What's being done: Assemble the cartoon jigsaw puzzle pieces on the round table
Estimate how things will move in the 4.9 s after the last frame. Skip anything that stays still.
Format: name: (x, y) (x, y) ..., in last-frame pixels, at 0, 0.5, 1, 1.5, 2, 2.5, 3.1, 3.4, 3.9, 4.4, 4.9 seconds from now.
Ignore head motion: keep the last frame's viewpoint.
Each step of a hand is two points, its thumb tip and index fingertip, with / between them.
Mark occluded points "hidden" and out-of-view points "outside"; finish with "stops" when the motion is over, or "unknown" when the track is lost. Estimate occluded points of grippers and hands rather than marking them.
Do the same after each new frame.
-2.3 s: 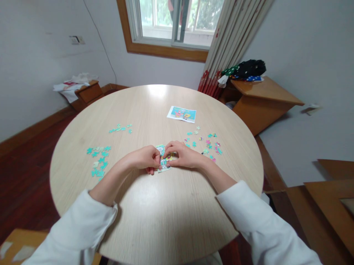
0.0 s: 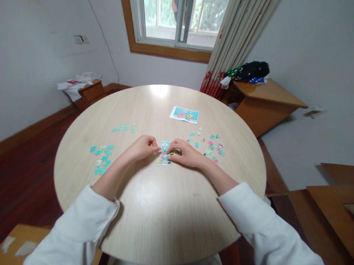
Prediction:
left hand: (162, 150)/(153, 150) (156, 143)/(154, 143) (154, 144)/(152, 144) (151, 144)/(149, 144) (150, 144)/(148, 143) (149, 144)/(146, 143) (152, 141)/(144, 143) stops
right hand: (168, 158)/(167, 156) (174, 148)/(172, 150) (177, 146)/(175, 147) (202, 135)/(200, 136) (212, 139)/(210, 140) (214, 140)/(215, 142) (217, 150)/(216, 146) (213, 147)/(214, 144) (208, 140)/(210, 140) (202, 142)/(203, 141) (202, 141)/(203, 140)

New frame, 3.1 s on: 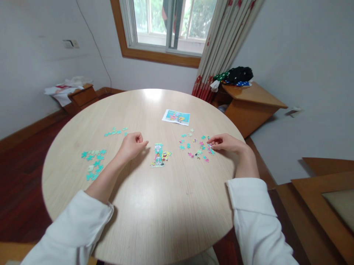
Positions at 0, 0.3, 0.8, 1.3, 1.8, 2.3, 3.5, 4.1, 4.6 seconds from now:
pink jigsaw piece: (191, 155) (191, 155) (191, 155) (191, 155) (191, 155) (191, 155) (193, 152) (191, 152) (180, 146)
left hand: (147, 142)/(139, 145) (147, 143)/(140, 145) (148, 142)/(140, 145) (148, 141)/(140, 143) (148, 141)/(141, 144) (149, 142)/(142, 144) (149, 142)/(142, 144) (149, 141)/(142, 144) (154, 140)/(148, 145)
right hand: (210, 148)/(208, 145) (206, 146)/(207, 143) (201, 139)/(202, 139) (195, 142)/(196, 140) (195, 141)/(196, 139) (192, 142)/(195, 140) (194, 157)/(191, 153) (189, 156)/(191, 153) (178, 147)/(177, 145)

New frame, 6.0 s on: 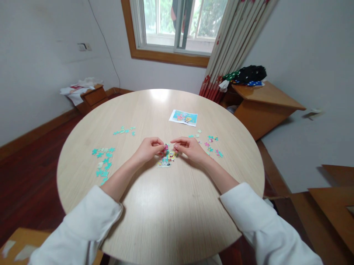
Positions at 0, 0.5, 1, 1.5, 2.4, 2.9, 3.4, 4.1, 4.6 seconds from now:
pink jigsaw piece: (166, 148) (160, 142) (161, 145) (160, 144) (162, 154) (162, 158) stops
left hand: (168, 147)/(164, 148) (160, 141)/(154, 145) (165, 141)/(159, 139) (164, 139)/(159, 142) (165, 152)/(161, 151) (163, 158)/(162, 158) stops

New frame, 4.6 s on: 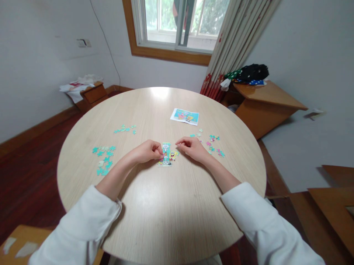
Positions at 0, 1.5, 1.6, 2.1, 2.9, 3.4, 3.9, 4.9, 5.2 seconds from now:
right hand: (178, 146)/(175, 146) (177, 145)/(175, 146) (178, 145)/(175, 146) (177, 145)/(175, 146) (177, 145)/(175, 146) (180, 144)/(177, 145) (179, 144)/(177, 144) (189, 136)/(187, 137) (195, 137)/(193, 138)

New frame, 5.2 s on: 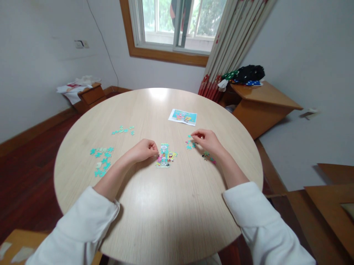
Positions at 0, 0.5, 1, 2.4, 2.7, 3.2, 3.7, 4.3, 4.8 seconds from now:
teal and pink jigsaw piece: (188, 143) (188, 142) (188, 142) (188, 141) (188, 140) (185, 140) (178, 143) (168, 149) (167, 149)
left hand: (158, 155)/(155, 155) (156, 152)/(153, 151) (155, 148)/(153, 148) (159, 153)/(153, 152) (159, 152)/(153, 151) (158, 146)/(155, 149) (160, 148)/(162, 149) (170, 153)/(165, 151) (169, 151)/(165, 148)
right hand: (193, 137)/(190, 138) (186, 143)/(189, 141) (187, 143)/(190, 142) (187, 142)/(188, 139) (187, 142)/(187, 139) (186, 140)/(185, 140) (179, 141)/(178, 141) (169, 149)/(169, 148) (168, 150)/(168, 148)

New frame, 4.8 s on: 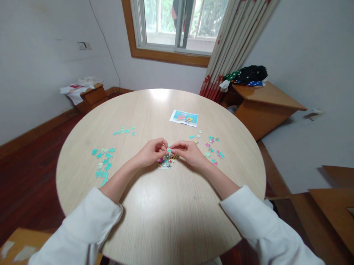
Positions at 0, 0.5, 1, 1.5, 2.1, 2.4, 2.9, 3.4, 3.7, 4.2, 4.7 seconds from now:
teal and pink jigsaw piece: (169, 151) (161, 145) (160, 147) (160, 148) (160, 149) (160, 149) (161, 150) (160, 150) (160, 150) (160, 151) (161, 153)
left hand: (171, 153)/(167, 150) (161, 146)/(162, 143) (160, 148)/(161, 146) (159, 150)/(161, 148) (160, 150)/(162, 150) (161, 150)/(162, 150) (160, 150)/(162, 149) (160, 151)/(162, 150) (160, 151)/(162, 150) (159, 151)/(161, 150) (159, 151)/(160, 153)

